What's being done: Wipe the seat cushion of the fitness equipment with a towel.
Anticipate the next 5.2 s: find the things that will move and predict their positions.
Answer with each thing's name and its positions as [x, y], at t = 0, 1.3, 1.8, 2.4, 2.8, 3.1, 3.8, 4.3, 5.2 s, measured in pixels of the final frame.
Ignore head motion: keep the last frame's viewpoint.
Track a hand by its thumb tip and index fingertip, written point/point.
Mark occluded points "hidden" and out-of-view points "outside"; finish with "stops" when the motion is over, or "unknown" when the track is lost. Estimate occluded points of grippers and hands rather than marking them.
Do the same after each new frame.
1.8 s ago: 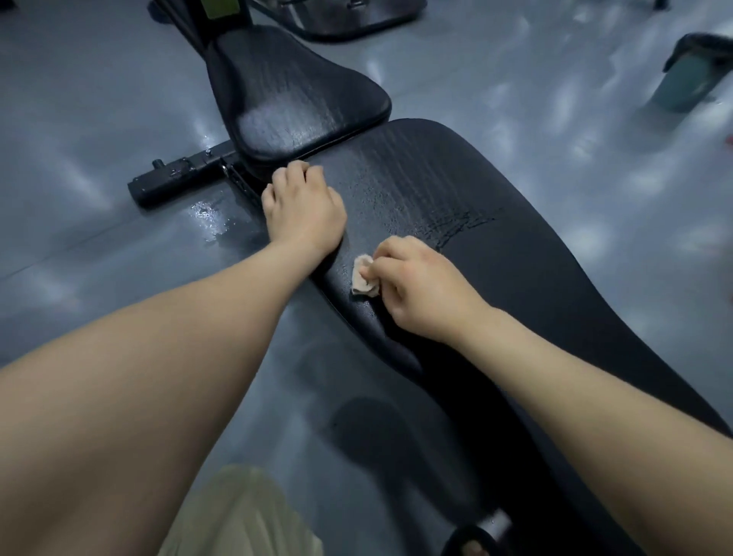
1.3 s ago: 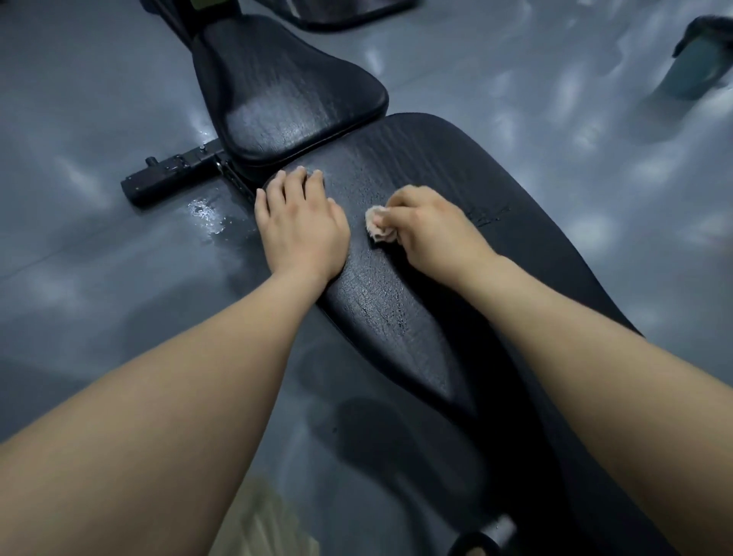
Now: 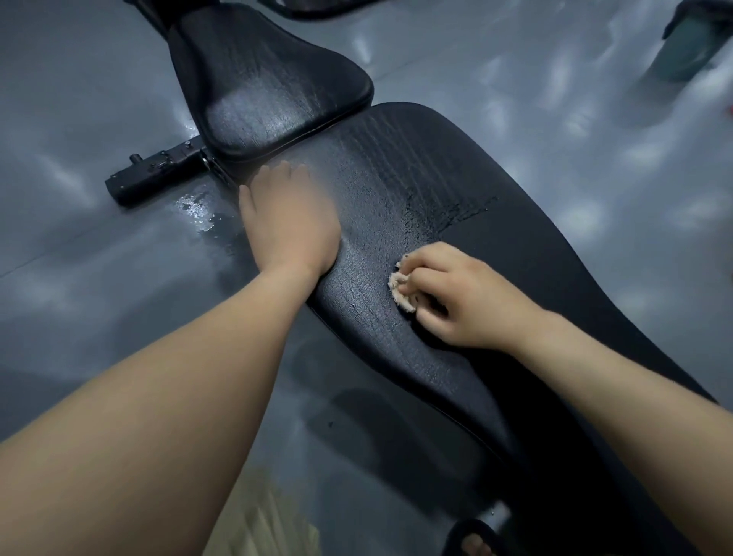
small beige towel: [403, 287] [421, 259] [459, 203] [475, 186] [483, 172] [450, 139] [495, 187] [525, 231] [542, 212]
left hand: [313, 197]/[296, 174] [314, 196]/[297, 174] [313, 196]/[297, 173] [314, 197]/[297, 172] [314, 197]/[297, 173] [314, 196]/[297, 170] [315, 196]/[298, 171] [344, 200]/[334, 178] [398, 218]/[394, 197]
right hand: [416, 294]/[413, 291] [437, 272]/[426, 269] [478, 217]/[462, 218] [490, 196]/[480, 202] [504, 180]/[483, 175] [475, 149]/[454, 144] [510, 200]/[496, 199] [536, 243]/[525, 238] [551, 219]/[542, 216]

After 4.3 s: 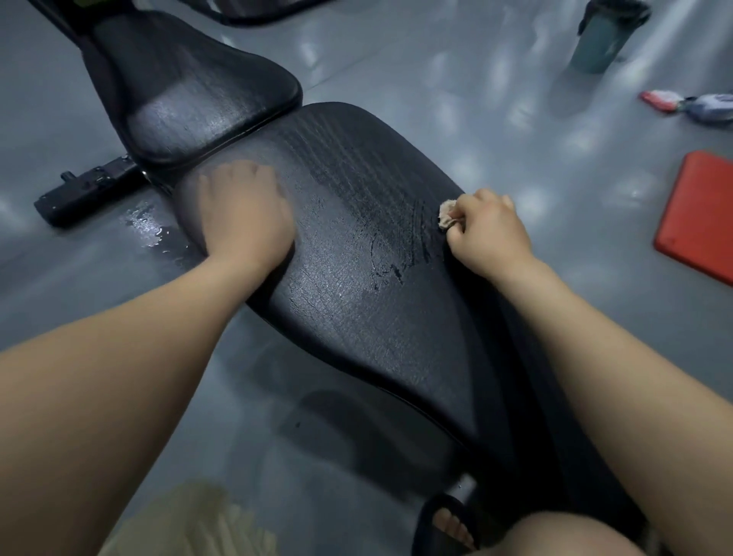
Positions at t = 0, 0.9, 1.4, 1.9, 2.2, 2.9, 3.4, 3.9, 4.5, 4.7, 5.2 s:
small beige towel: [450, 214] [466, 196] [422, 230] [386, 215] [441, 186] [485, 208] [405, 244] [406, 246] [483, 236] [456, 225] [445, 240]
left hand: [275, 198]/[265, 178] [330, 211]/[327, 192] stops
right hand: [461, 225]/[451, 221] [473, 202]/[468, 200] [428, 247]/[421, 232] [383, 227]/[377, 210] [439, 187]/[438, 177] [485, 213]/[493, 227] [410, 254]/[404, 238] [415, 256]/[406, 244] [482, 197]/[490, 214] [469, 175]/[473, 203] [449, 248]/[443, 224]

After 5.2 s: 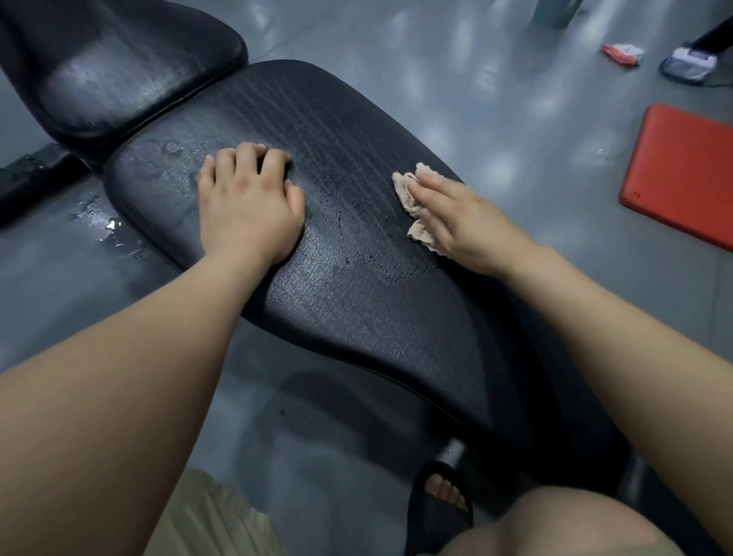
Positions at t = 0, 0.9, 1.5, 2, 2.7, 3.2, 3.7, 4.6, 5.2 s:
small beige towel: [417, 205] [377, 228] [356, 247] [358, 236] [317, 224] [309, 332] [333, 346] [405, 260] [419, 265]
left hand: [287, 181]/[278, 162] [288, 180]/[278, 161] [286, 183]/[279, 165] [277, 198]/[277, 164] [248, 217]/[256, 187] [245, 218]/[252, 188] [249, 221]/[254, 191] [335, 245]/[331, 215] [340, 246]/[332, 215]
right hand: [421, 214]/[414, 188] [394, 256]/[367, 218] [380, 276]/[349, 246] [371, 253]/[351, 233] [333, 241]/[315, 220] [329, 349]/[299, 342] [344, 357]/[327, 351] [419, 263]/[415, 261] [432, 270]/[430, 267]

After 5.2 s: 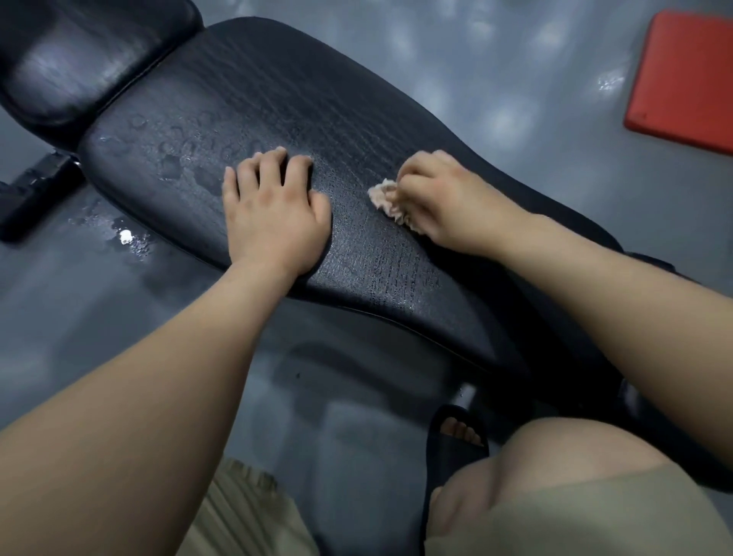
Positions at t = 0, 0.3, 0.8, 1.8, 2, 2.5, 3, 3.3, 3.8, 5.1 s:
small beige towel: [392, 202] [381, 286] [415, 211] [430, 187] [448, 145] [468, 152] [396, 95] [449, 145] [529, 206] [504, 228]
left hand: [310, 193]/[301, 165] [314, 196]/[301, 170] [360, 190]/[356, 169] stops
right hand: [404, 204]/[403, 203] [405, 287]/[398, 286] [431, 215]/[432, 219] [449, 193]/[445, 192] [472, 153]/[455, 150] [487, 163]/[474, 163] [411, 109]/[393, 108] [476, 157]/[443, 137] [558, 222]/[524, 201] [511, 250]/[488, 236]

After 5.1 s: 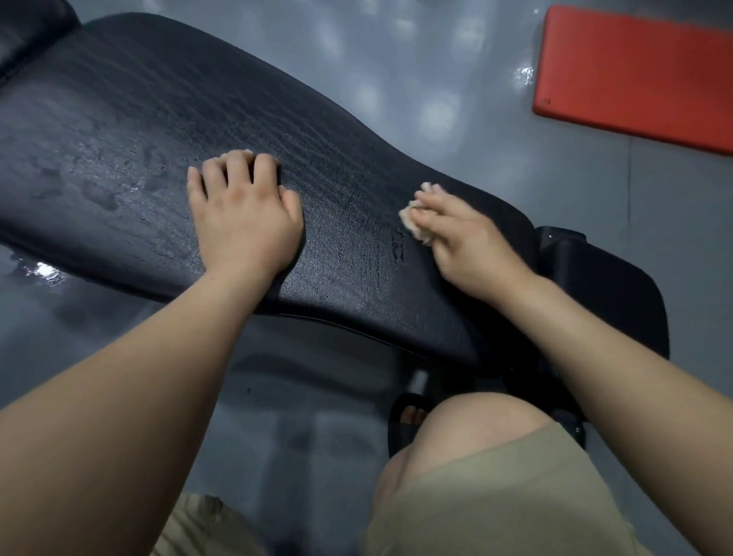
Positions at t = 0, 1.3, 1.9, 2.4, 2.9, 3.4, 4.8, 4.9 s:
small beige towel: [420, 214] [361, 296] [319, 319] [329, 318] [378, 182] [350, 215] [347, 313] [351, 322]
right hand: [429, 235]/[408, 224] [389, 302]/[364, 298] [336, 332]/[313, 321] [344, 323]/[336, 314] [389, 186]/[379, 180] [360, 222]/[356, 215] [360, 308]/[330, 289] [359, 319]/[330, 298]

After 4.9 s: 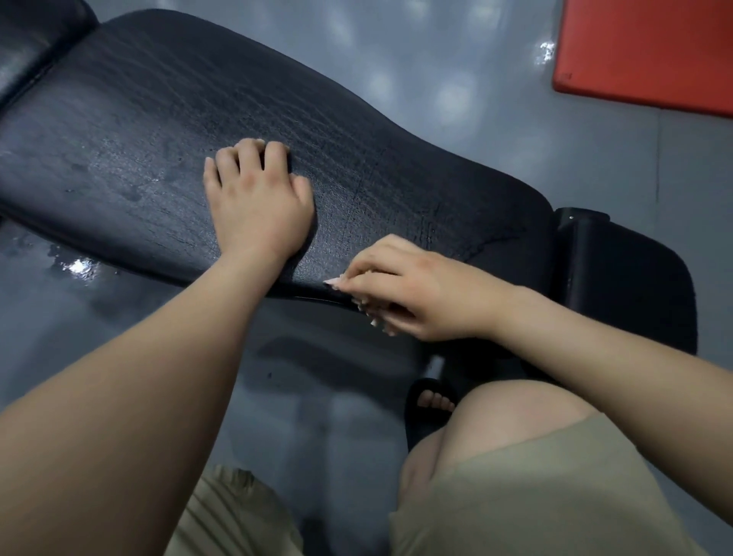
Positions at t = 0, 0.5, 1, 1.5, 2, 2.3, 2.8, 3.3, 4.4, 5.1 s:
small beige towel: [364, 303] [456, 192] [463, 157] [514, 184] [492, 186] [539, 195] [539, 261] [510, 238] [472, 267] [538, 307]
left hand: [287, 178]/[274, 163] [343, 173]/[333, 151] [398, 198]/[391, 176] [397, 198]/[389, 175] stops
right hand: [371, 300]/[343, 280] [460, 199]/[451, 178] [478, 170]/[462, 160] [522, 192]/[514, 180] [504, 197]/[491, 185] [558, 203]/[536, 185] [558, 281]/[538, 253] [530, 257]/[496, 230] [493, 283]/[457, 276] [534, 333]/[529, 285]

